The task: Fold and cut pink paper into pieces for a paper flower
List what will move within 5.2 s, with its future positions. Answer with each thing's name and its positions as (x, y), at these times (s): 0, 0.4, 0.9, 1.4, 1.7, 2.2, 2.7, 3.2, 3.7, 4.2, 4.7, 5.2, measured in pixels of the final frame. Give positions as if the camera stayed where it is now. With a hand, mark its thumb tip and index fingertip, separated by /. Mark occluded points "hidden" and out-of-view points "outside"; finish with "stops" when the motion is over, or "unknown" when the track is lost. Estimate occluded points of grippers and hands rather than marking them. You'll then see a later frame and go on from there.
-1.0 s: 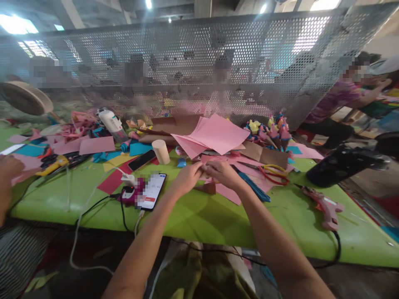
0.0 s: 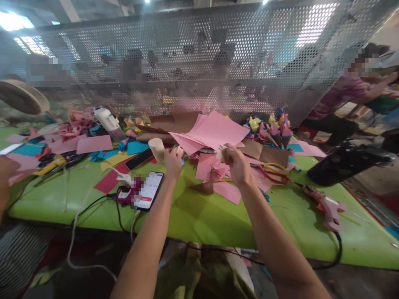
small brown paper cone: (204, 188) (204, 188) (204, 188) (207, 187) (206, 180) (209, 161) (200, 162) (195, 160) (197, 161) (196, 159) (199, 162) (196, 161)
cream folded paper petal: (220, 154) (214, 154) (214, 154) (217, 155) (218, 153) (216, 152) (203, 155) hidden hidden hidden hidden hidden
left hand: (176, 152)/(180, 148) (184, 155)/(185, 156) (188, 159)/(189, 156) (208, 196)/(208, 180) (210, 187)/(210, 177) (220, 167)/(215, 154) (210, 168)/(209, 160) (207, 166)/(206, 157) (208, 169)/(206, 158) (207, 165)/(206, 158) (209, 170)/(206, 166) (208, 166)/(205, 164)
right hand: (225, 147)/(224, 156) (218, 149)/(216, 148) (217, 150)/(216, 150) (218, 150)/(219, 149) (221, 148)/(223, 147) (222, 148)/(227, 148) (207, 160)/(202, 161) (200, 166)/(196, 158) (199, 170)/(195, 166) (204, 164)/(203, 164) stops

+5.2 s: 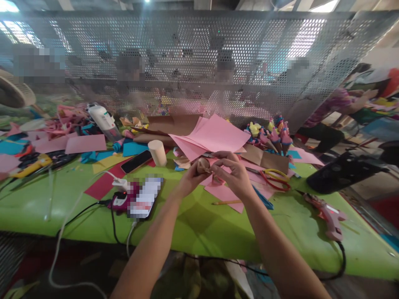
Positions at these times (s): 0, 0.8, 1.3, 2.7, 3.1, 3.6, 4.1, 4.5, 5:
right hand: (211, 167)/(210, 171) (209, 170)/(206, 174) (207, 174)/(202, 168) (207, 173)/(202, 167) (205, 175)/(202, 174) (205, 174)/(202, 172) (201, 180)/(198, 178) (203, 176)/(200, 166) (200, 182)/(198, 173)

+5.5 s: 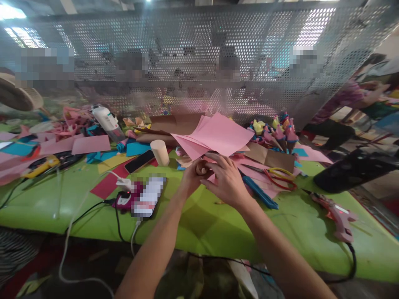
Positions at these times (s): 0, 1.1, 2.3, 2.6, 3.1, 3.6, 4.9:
left hand: (214, 174)/(207, 164) (219, 186)/(212, 183) (219, 178)/(213, 173) (216, 180)/(211, 174) (215, 181)/(210, 177) (217, 185)/(214, 175) (215, 176)/(209, 169)
right hand: (203, 178)/(201, 167) (211, 175)/(208, 177) (212, 168)/(210, 166) (209, 172)/(201, 171) (209, 175)/(203, 175) (210, 176)/(211, 177) (214, 174)/(204, 170)

